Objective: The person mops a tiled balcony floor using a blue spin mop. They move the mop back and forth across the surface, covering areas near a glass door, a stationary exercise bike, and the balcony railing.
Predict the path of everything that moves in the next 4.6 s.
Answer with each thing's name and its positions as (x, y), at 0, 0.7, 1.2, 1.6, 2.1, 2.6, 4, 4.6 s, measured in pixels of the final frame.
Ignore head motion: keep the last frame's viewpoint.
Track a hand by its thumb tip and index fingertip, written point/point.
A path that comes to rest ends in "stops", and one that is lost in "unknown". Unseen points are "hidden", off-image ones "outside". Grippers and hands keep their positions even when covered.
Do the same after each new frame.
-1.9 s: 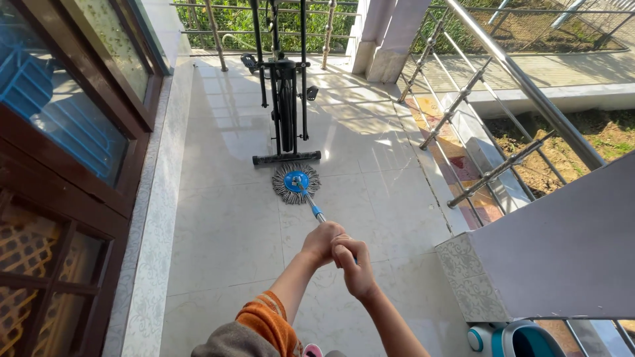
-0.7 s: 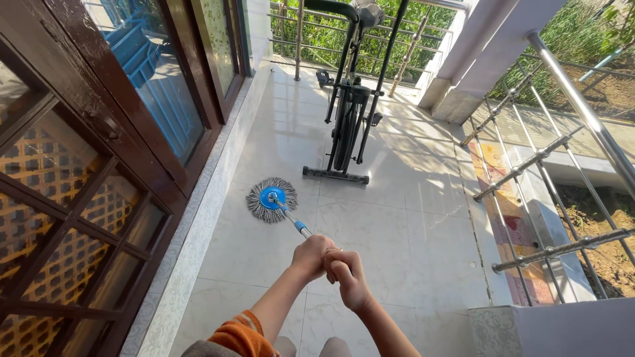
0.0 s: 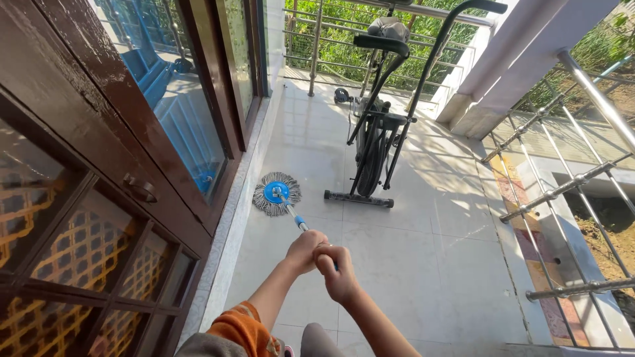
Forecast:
blue spin mop: (278, 194) (293, 152) (323, 124) (340, 109) (343, 96) (347, 102) (326, 65) (318, 70)
left hand: (317, 253)/(315, 252) (312, 212)/(309, 203) (343, 175)/(337, 175) (368, 160)/(362, 153) (354, 161)/(354, 159) (381, 160)/(379, 161) (343, 118)/(344, 119) (342, 129)/(343, 126)
right hand: (323, 263)/(333, 269) (313, 213)/(322, 216) (344, 176)/(350, 179) (370, 147)/(377, 150) (358, 142)/(360, 147) (391, 137)/(397, 143) (350, 99)/(354, 102) (355, 109)/(359, 111)

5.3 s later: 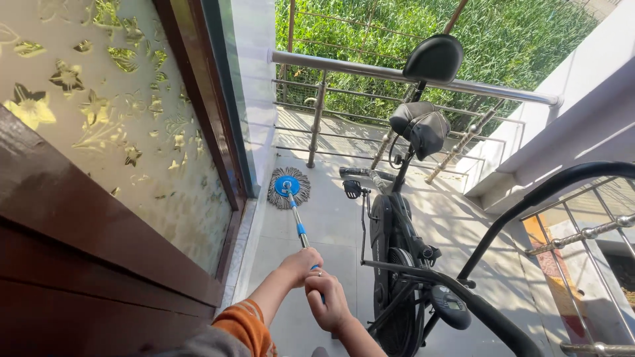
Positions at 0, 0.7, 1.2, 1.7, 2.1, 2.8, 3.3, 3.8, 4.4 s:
blue spin mop: (288, 188) (290, 216) (305, 347) (337, 309) (346, 254) (352, 258) (367, 237) (361, 266) outside
left hand: (310, 270)/(311, 275) (314, 308)/(315, 311) outside outside (358, 350)/outside outside (363, 326)/(364, 329) outside outside
right hand: (316, 295)/(319, 299) (321, 347)/(325, 354) outside outside outside outside outside outside outside

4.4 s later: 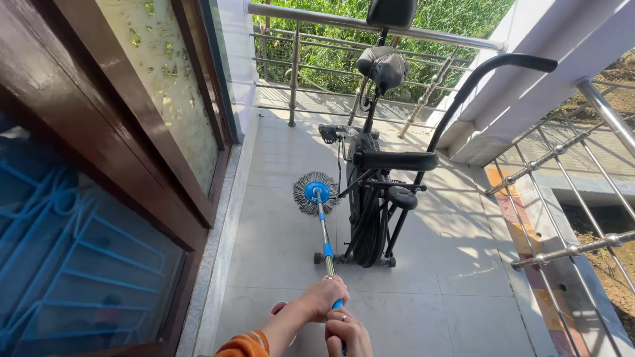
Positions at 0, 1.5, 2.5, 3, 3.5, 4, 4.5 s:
blue spin mop: (317, 194) (225, 207) outside (257, 340) (293, 288) (335, 293) (269, 329)
left hand: (332, 306)/(333, 311) (281, 272)/(271, 279) outside outside (349, 351)/(333, 343) outside outside
right hand: (335, 338)/(339, 343) (236, 293)/(252, 308) outside outside outside outside outside

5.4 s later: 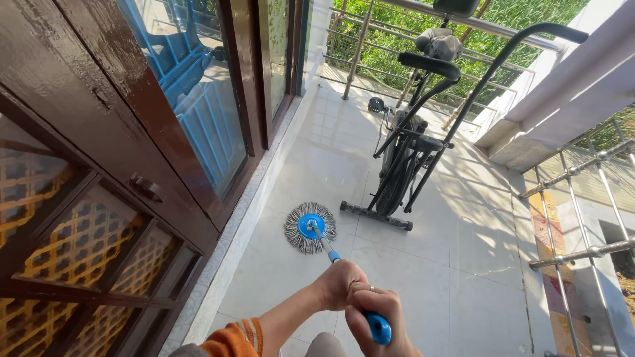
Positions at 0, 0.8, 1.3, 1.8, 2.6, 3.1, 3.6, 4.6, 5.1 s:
blue spin mop: (313, 227) (318, 246) (347, 262) (409, 281) (464, 328) (334, 317) (253, 344) (359, 337) outside
left hand: (351, 292)/(347, 283) (346, 318)/(343, 308) (383, 340)/(374, 333) outside/(432, 356) outside outside outside outside outside
right hand: (351, 309)/(356, 306) (331, 336)/outside outside outside outside outside outside outside outside

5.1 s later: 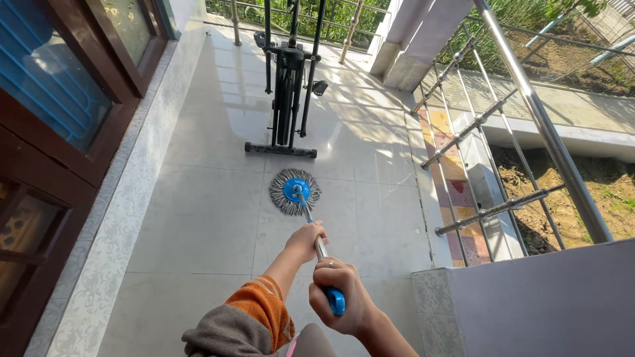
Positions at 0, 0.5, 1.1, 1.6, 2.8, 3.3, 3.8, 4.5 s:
blue spin mop: (298, 191) (293, 214) (116, 245) (93, 278) (251, 250) (271, 282) (319, 349) (355, 193)
left hand: (325, 242)/(323, 245) (316, 261)/(313, 265) (174, 294)/(175, 298) (155, 339)/(157, 346) (271, 340)/(274, 313) (291, 356)/outside outside (348, 265)/(351, 260)
right hand: (318, 287)/(339, 292) (300, 341)/(317, 345) outside outside outside outside outside (348, 310)/(361, 315)

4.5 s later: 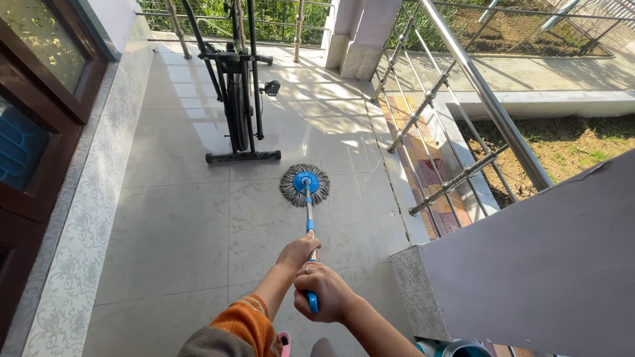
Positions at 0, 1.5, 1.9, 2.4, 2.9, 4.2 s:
blue spin mop: (307, 184) (394, 176) (416, 192) (445, 256) (424, 154) (389, 140)
left hand: (312, 254)/(316, 250) (388, 245)/(389, 249) (412, 259)/(414, 265) (445, 318)/(446, 329) (414, 213)/(413, 216) (400, 196)/(400, 205)
right hand: (303, 293)/(314, 296) (397, 274)/(412, 278) (429, 285)/(449, 296) outside (431, 221)/(442, 222) (434, 204)/(448, 208)

